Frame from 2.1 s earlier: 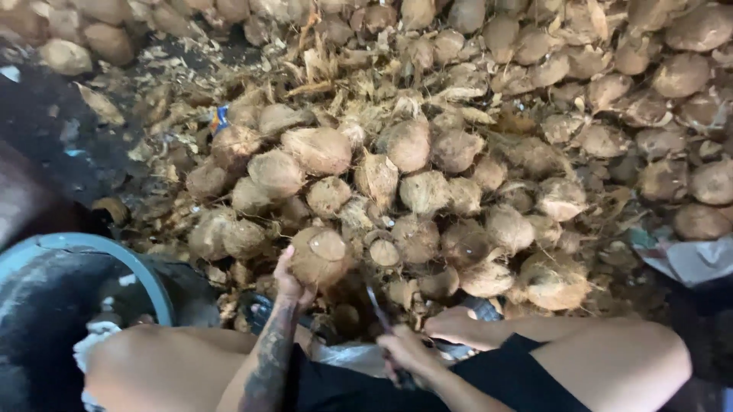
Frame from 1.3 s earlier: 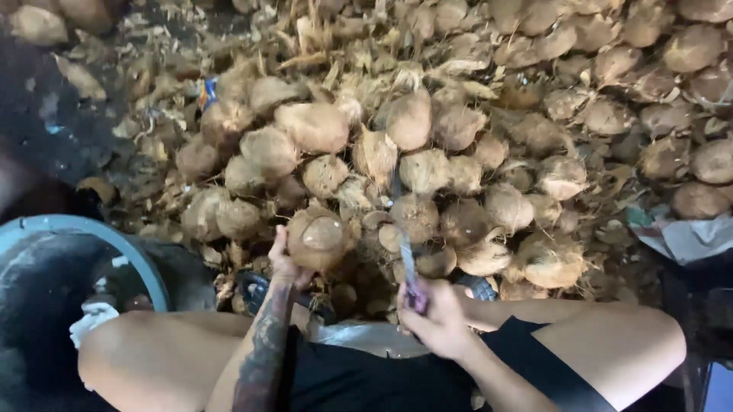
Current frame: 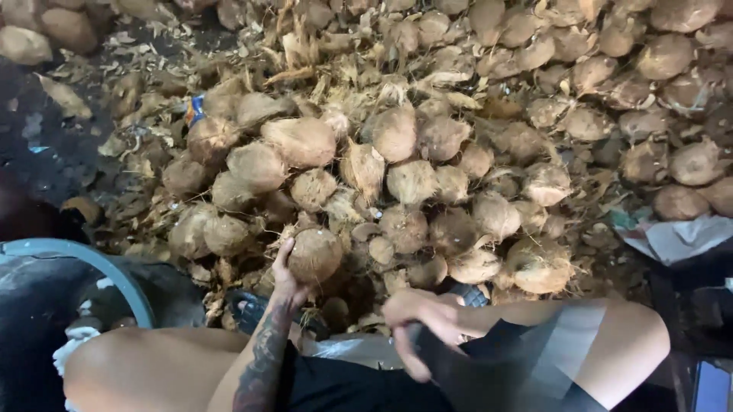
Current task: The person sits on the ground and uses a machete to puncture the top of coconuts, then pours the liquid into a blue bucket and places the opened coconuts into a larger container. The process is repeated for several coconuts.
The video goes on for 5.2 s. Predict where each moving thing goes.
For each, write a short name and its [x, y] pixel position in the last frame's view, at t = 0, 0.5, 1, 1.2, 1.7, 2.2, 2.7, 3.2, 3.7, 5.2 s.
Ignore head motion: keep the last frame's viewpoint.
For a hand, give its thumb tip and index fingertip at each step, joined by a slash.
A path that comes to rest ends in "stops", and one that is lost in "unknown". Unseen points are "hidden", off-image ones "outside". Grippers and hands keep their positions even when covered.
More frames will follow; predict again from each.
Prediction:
machete: [515, 372] [511, 318] [436, 253] [363, 284] [515, 388] [511, 328] [419, 265] [392, 286] [364, 293] [382, 312]
left hand: [288, 238]/[312, 233] [293, 241]/[313, 240] [298, 243]/[319, 243] [294, 237]/[319, 238] [293, 242]/[314, 240] [292, 242]/[310, 245] [292, 238]/[310, 242] [294, 238]/[308, 238] [301, 243]/[310, 249] [276, 240]/[300, 233]
right hand: [390, 320]/[388, 322] [388, 318]/[398, 337] [391, 321]/[395, 330] [381, 317]/[385, 340] [387, 331]/[385, 329] [401, 331]/[402, 334] [389, 339]/[389, 334] [400, 338]/[401, 337] [388, 349]/[391, 350] [378, 333]/[376, 329]

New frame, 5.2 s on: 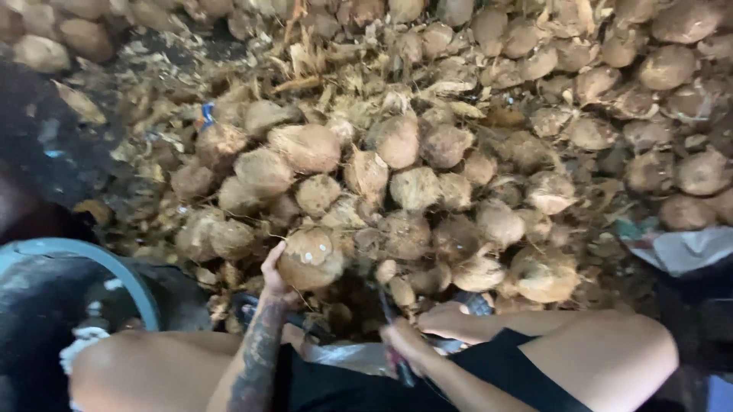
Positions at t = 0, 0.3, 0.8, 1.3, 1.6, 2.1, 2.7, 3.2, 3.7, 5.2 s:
machete: [388, 315] [450, 276] [409, 258] [372, 297] [428, 244] [379, 301] [373, 300] [475, 372] [428, 257] [381, 309]
brown coconut with white nicks: [312, 257] [317, 260] [320, 263] [325, 264] [312, 260] [316, 269] [313, 258] stops
left hand: [284, 242]/[308, 236] [296, 244]/[308, 239] [296, 247]/[319, 245] [303, 250]/[326, 243] [280, 242]/[326, 249] [296, 255]/[315, 256] [294, 249]/[297, 243] [290, 249]/[308, 244] [292, 245]/[314, 246] [276, 250]/[310, 240]
right hand: [384, 335]/[383, 332] [387, 322]/[393, 319] [391, 314]/[388, 315] [380, 337]/[380, 333] [382, 310]/[392, 305] [384, 346]/[389, 345] [352, 297]/[355, 304] [386, 327]/[390, 333] [387, 326]/[387, 322] [382, 346]/[383, 350]

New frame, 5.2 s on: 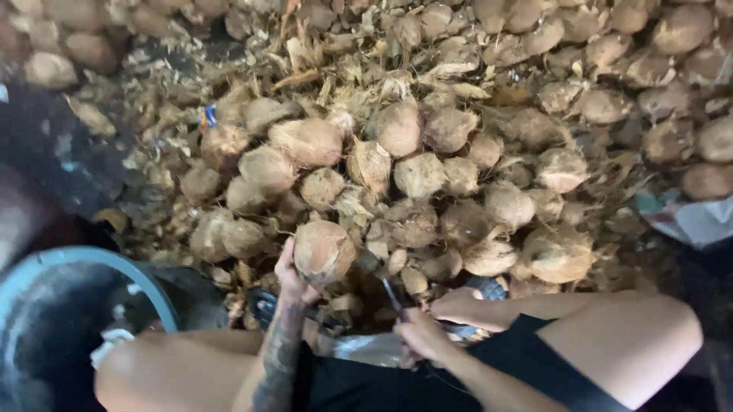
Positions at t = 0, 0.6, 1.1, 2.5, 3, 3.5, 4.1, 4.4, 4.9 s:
machete: [393, 298] [390, 298] [369, 290] [391, 273] [366, 292] [349, 271] [462, 378] [366, 282] [411, 246]
brown coconut with white nicks: [323, 252] [323, 254] [323, 254] [336, 266] [323, 253] [303, 242] [317, 250] [323, 250] [307, 240]
left hand: [285, 243]/[318, 232] [294, 246]/[318, 236] [307, 246]/[322, 241] [307, 249]/[330, 245] [310, 254]/[318, 229] [264, 249]/[293, 229] [294, 242]/[303, 236] [292, 245]/[319, 233] [264, 238]/[316, 220]
right hand: [395, 335]/[396, 338] [393, 330]/[389, 328] [385, 328]/[387, 331] [385, 321]/[391, 332] [385, 337]/[388, 337] [332, 318]/[336, 318] [379, 329]/[379, 325] [379, 316]/[382, 316] [402, 291]/[409, 294]

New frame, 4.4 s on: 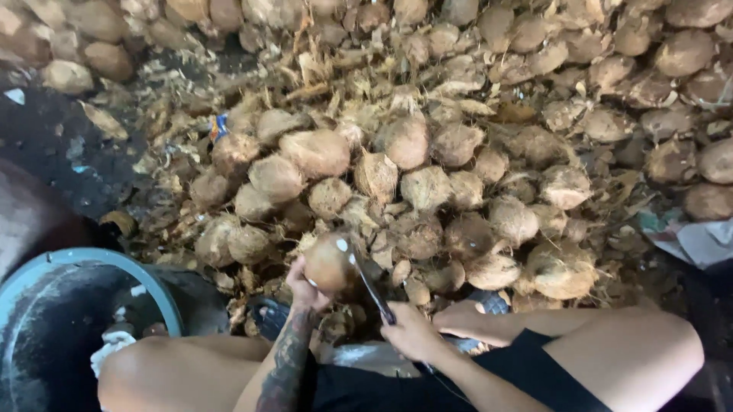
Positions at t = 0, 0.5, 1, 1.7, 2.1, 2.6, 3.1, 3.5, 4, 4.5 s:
machete: [374, 295] [420, 260] [316, 313] outside outside outside outside outside outside outside
brown coconut with white nicks: [331, 263] [317, 253] [146, 284] outside outside outside outside outside outside outside
left hand: [301, 258]/[328, 246] [276, 250]/[326, 233] [67, 337]/[137, 254] outside outside outside outside outside outside outside
right hand: [387, 330]/[390, 331] [410, 305]/[418, 308] [351, 374]/[348, 373] outside outside outside outside outside outside outside

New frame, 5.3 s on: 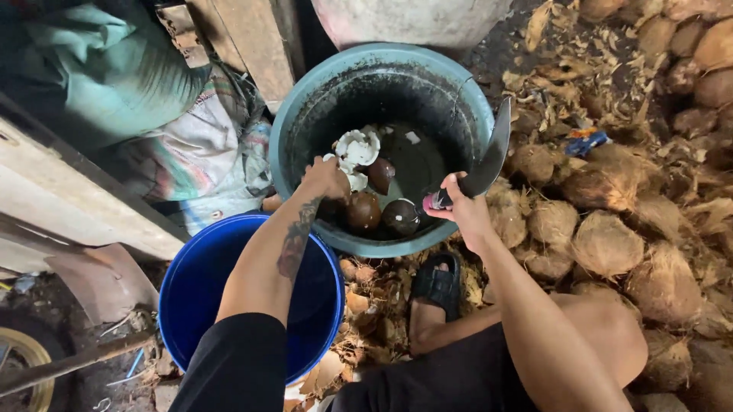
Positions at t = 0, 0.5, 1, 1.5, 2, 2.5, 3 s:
machete: [483, 169] [587, 182] outside outside outside outside outside
hairy brown coconut: hidden hidden hidden hidden [491, 363] [490, 362] [580, 349]
left hand: [347, 201]/[337, 168] [378, 166]/[373, 146] [686, 333]/[681, 309] [480, 302]/[478, 311] [519, 341]/[488, 310] [525, 346]/[503, 320] [606, 307]/[600, 322]
right hand: [452, 175]/[441, 189] [544, 165]/[521, 180] outside outside outside outside outside

